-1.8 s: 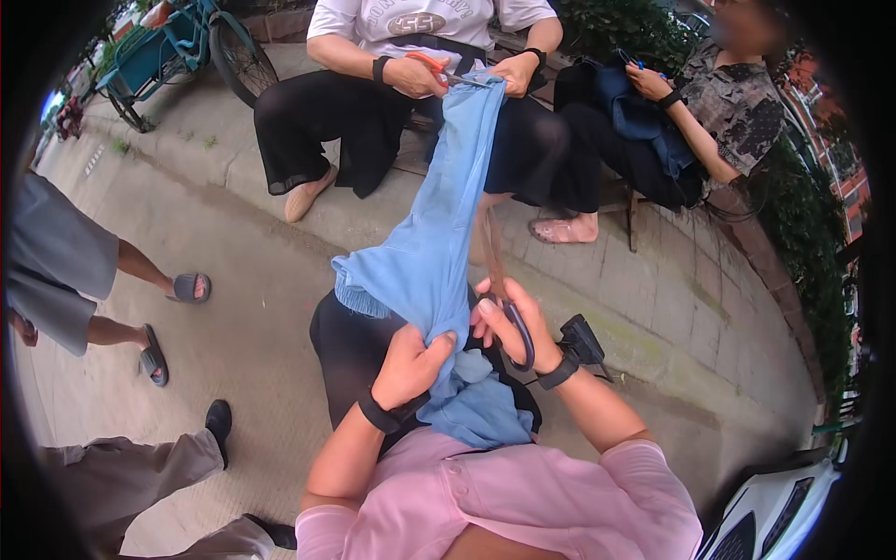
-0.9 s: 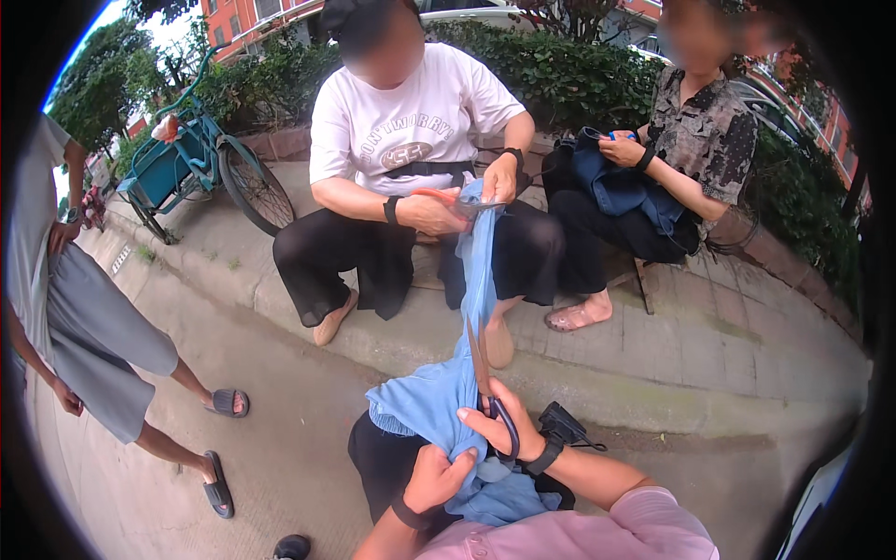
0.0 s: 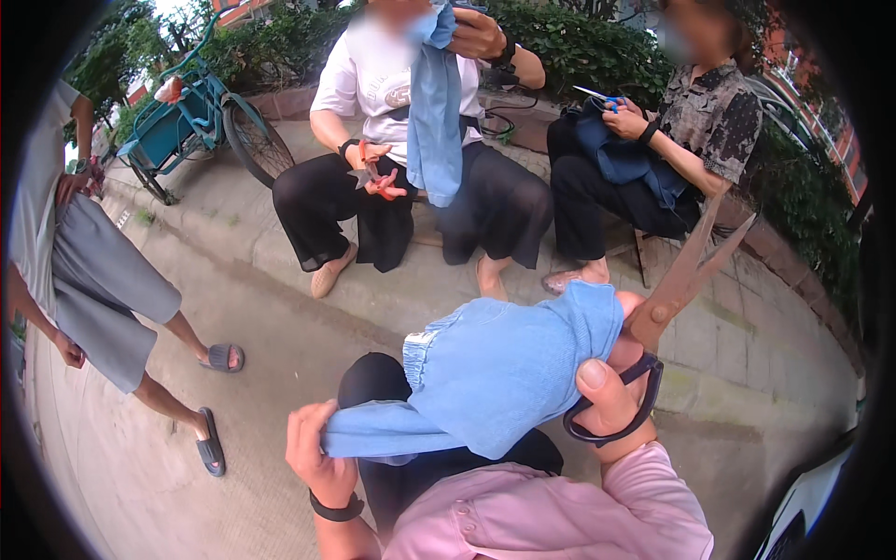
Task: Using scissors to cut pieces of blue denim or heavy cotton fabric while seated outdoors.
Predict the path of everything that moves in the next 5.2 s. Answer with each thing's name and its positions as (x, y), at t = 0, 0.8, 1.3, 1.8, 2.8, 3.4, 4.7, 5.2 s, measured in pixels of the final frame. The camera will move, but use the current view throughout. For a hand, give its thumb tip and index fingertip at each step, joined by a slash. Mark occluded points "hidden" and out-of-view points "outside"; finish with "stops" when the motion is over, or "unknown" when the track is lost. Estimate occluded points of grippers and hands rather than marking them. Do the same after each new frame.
light blue denim trousers: (497, 371) (397, 424) (405, 401) (394, 418) (393, 426) (417, 421) (388, 431) (410, 413)
large black-handled scissors: (647, 333) (470, 375) (414, 443) (491, 329) (419, 419) (437, 404) (476, 398) (548, 337)
left hand: (345, 427)/(332, 405) (300, 461)/(274, 445) (325, 436)/(300, 417) (275, 437)/(269, 418) (209, 487)/(186, 459) (267, 427)/(269, 401) (189, 490)/(178, 460) (156, 512)/(146, 491)
right hand: (582, 370)/(582, 305) (448, 400)/(448, 369) (404, 461)/(389, 428) (463, 349)/(466, 314) (425, 429)/(414, 403) (422, 419)/(426, 402) (475, 410)/(473, 381) (534, 352)/(547, 325)

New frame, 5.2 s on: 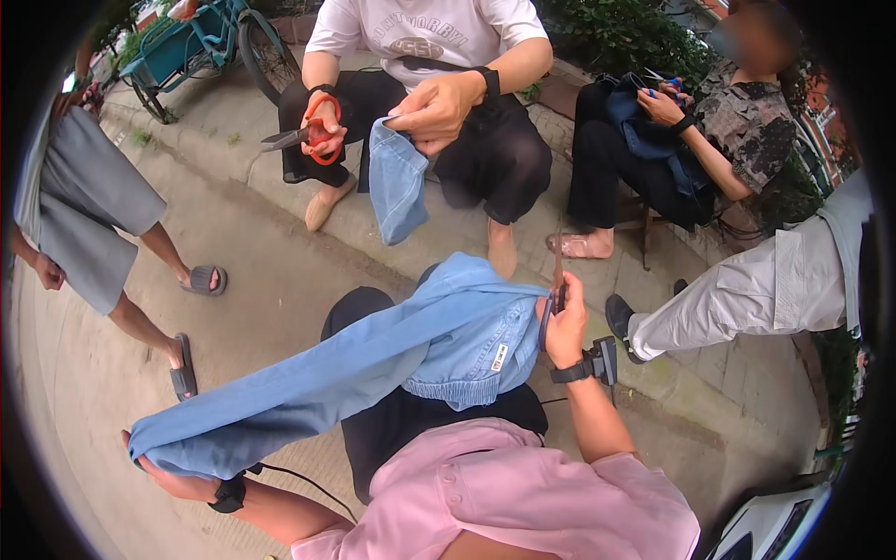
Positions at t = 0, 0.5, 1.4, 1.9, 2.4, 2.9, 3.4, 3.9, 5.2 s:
light blue denim trousers: (420, 343) (455, 342) (464, 356) (430, 371) (458, 325) (449, 351) (461, 349) (499, 375) (422, 354)
large black-handled scissors: (559, 287) (616, 271) (582, 337) (462, 341) (637, 278) (591, 318) (611, 315) (688, 301) (484, 320)
left hand: (137, 450)/(127, 427) (122, 451)/(116, 439) (352, 411)/(339, 370) (268, 441)/(259, 426) (272, 406)/(260, 397) (295, 441)/(292, 430) (360, 443)/(350, 414) (288, 451)/(296, 442) (289, 318)/(287, 315)
right hand: (542, 299)/(560, 275) (592, 266)/(615, 247) (560, 348)/(564, 316) (477, 344)/(457, 324) (607, 264)/(638, 238) (573, 328)/(588, 301) (589, 322)/(610, 298) (643, 287)/(679, 262) (473, 338)/(470, 304)

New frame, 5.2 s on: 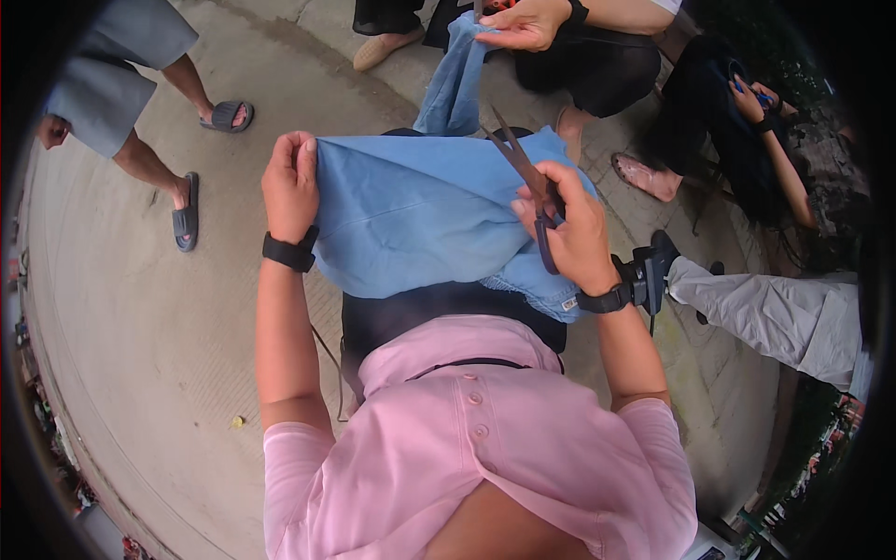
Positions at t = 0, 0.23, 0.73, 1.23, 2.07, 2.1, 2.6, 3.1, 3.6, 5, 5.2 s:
light blue denim trousers: (455, 213) (453, 212) (488, 189) (525, 214) (464, 218) (460, 221) (464, 219) (498, 187) (473, 201) (484, 216) (477, 219)
large black-handled scissors: (539, 193) (447, 274) (445, 238) (622, 158) (524, 188) (520, 181) (577, 173) (640, 152) (596, 227) (595, 195) (613, 178)
left hand: (309, 145)/(308, 143) (296, 163)/(290, 154) (332, 286)/(332, 261) (270, 273)/(270, 255) (360, 244)/(352, 225) (361, 247)/(352, 228) (339, 232)/(320, 211) (279, 170)/(281, 154) (338, 267)/(337, 256) (229, 264)/(229, 263) (301, 289)/(299, 291)
right hand: (520, 210)/(530, 171) (458, 286)/(452, 255) (462, 255)/(460, 217) (587, 176)/(617, 136) (521, 203)/(525, 167) (521, 198)/(524, 164) (563, 180)/(579, 154) (623, 154)/(648, 134) (582, 228)/(596, 207) (582, 203)/(599, 176) (602, 184)/(623, 163)

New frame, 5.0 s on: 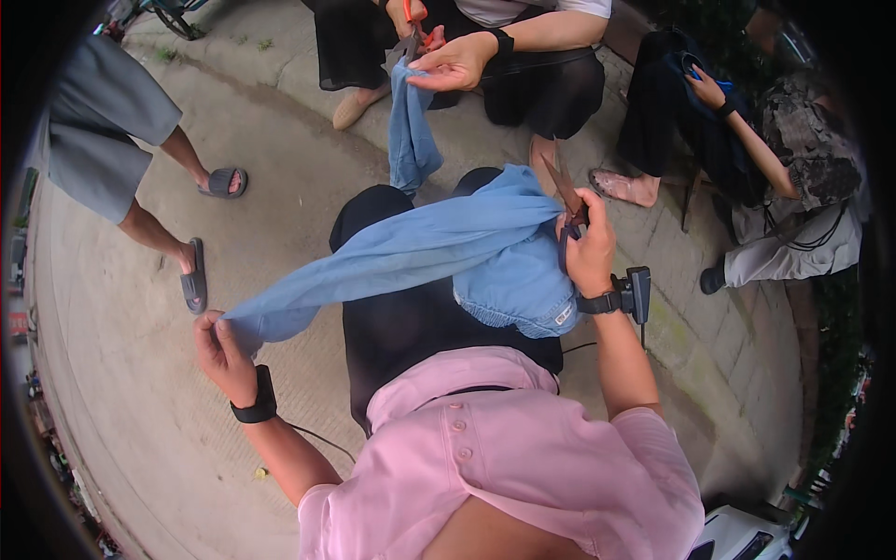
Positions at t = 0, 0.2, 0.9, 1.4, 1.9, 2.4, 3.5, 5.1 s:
light blue denim trousers: (462, 252) (459, 257) (461, 270) (462, 269) (431, 273) (462, 260) (447, 246) (564, 134)
large black-handled scissors: (574, 213) (590, 191) (606, 192) (596, 207) (543, 250) (542, 313) (562, 316) hidden
left hand: (223, 319)/(224, 318) (296, 342)/(294, 344) (338, 329)/(342, 333) (319, 325)/(323, 325) (270, 311)/(281, 299) (449, 312)/(439, 256) (173, 236)/(178, 215) (280, 263)/(271, 228)
right hand: (563, 224)/(574, 192) (580, 200)/(597, 173) (592, 196)/(608, 178) (578, 211)/(595, 190) (519, 262)/(526, 237) (550, 331)/(521, 309) (537, 321)/(564, 298) unknown

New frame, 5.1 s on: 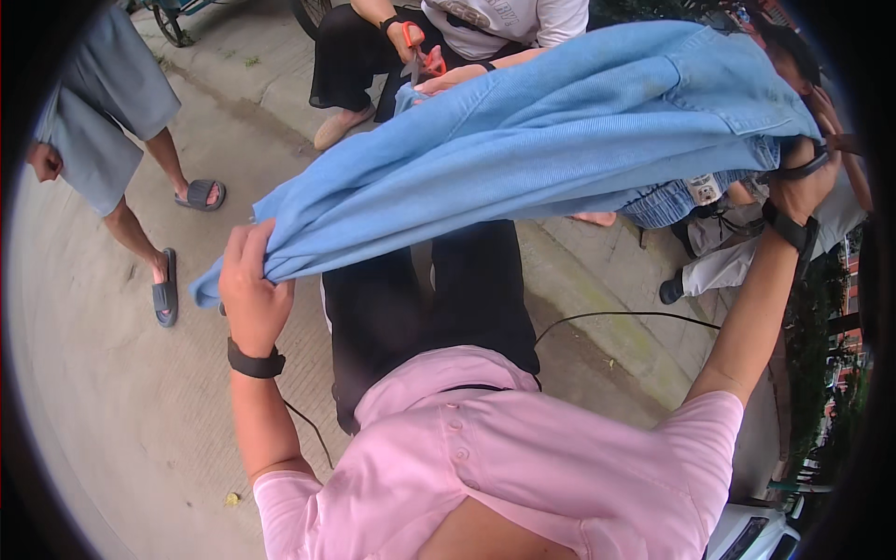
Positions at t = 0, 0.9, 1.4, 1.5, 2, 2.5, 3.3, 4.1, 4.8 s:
light blue denim trousers: (546, 140) (428, 272) (416, 282) (409, 282) (410, 283) (414, 280) (411, 280) (416, 277) (408, 286)
large black-handled scissors: (826, 148) (614, 248) (422, 374) (404, 371) (369, 373) (371, 370) stops
left hand: (278, 259)/(275, 221) (345, 335)/(341, 335) (325, 337)/(332, 330) (317, 327)/(328, 324) (332, 328)/(339, 336) (334, 323)/(345, 329) (330, 316)/(341, 322) (329, 305)/(335, 306) (342, 348)/(343, 339)
right hand: (792, 116)/(806, 106) (602, 251)/(595, 242) (421, 375)/(420, 391) (392, 367)/(403, 389) (350, 368)/(363, 390) (359, 370)/(365, 390) (358, 359)/(361, 380) stops

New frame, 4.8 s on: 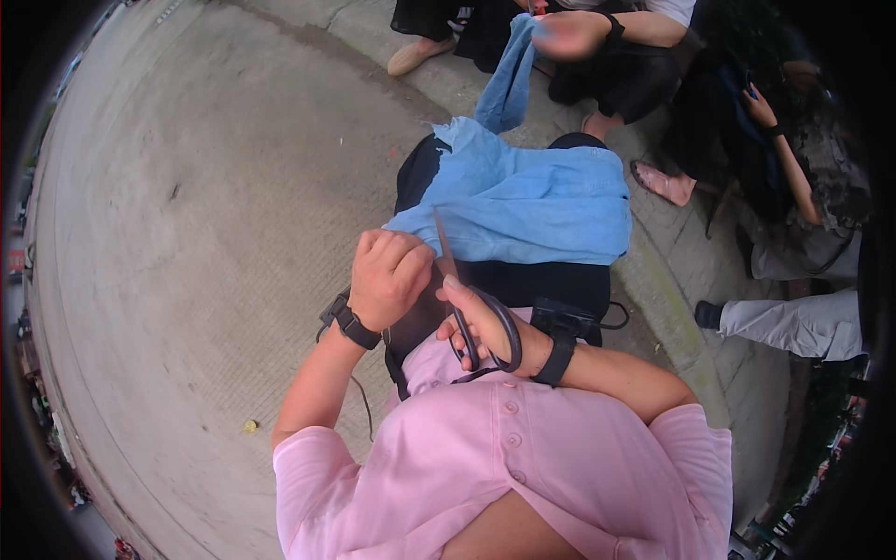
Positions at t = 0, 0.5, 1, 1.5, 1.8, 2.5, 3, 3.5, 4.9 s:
light blue denim trousers: (511, 203) (492, 214) (504, 217) (528, 223) (538, 223) (545, 223) (539, 221) (535, 221) (533, 219)
large black-handled scissors: (455, 284) (440, 284) (522, 301) (552, 327) (560, 328) (560, 320) (557, 316) (559, 324) (560, 325)
left hand: (423, 261)/(429, 250) (407, 268)/(416, 253) (479, 282)/(495, 263) (510, 301)/(523, 284) (521, 303)/(532, 287) (532, 311)/(541, 289) (523, 317)/(542, 299) (519, 315)/(532, 305) (498, 305)/(519, 280)
right hand: (450, 276)/(440, 304) (439, 280)/(434, 319) (533, 294)/(514, 337) (559, 336)/(536, 339) (561, 342)/(555, 355) (564, 324)/(558, 353) (563, 319)/(545, 351) (561, 329)/(558, 359) (573, 317)/(560, 361)

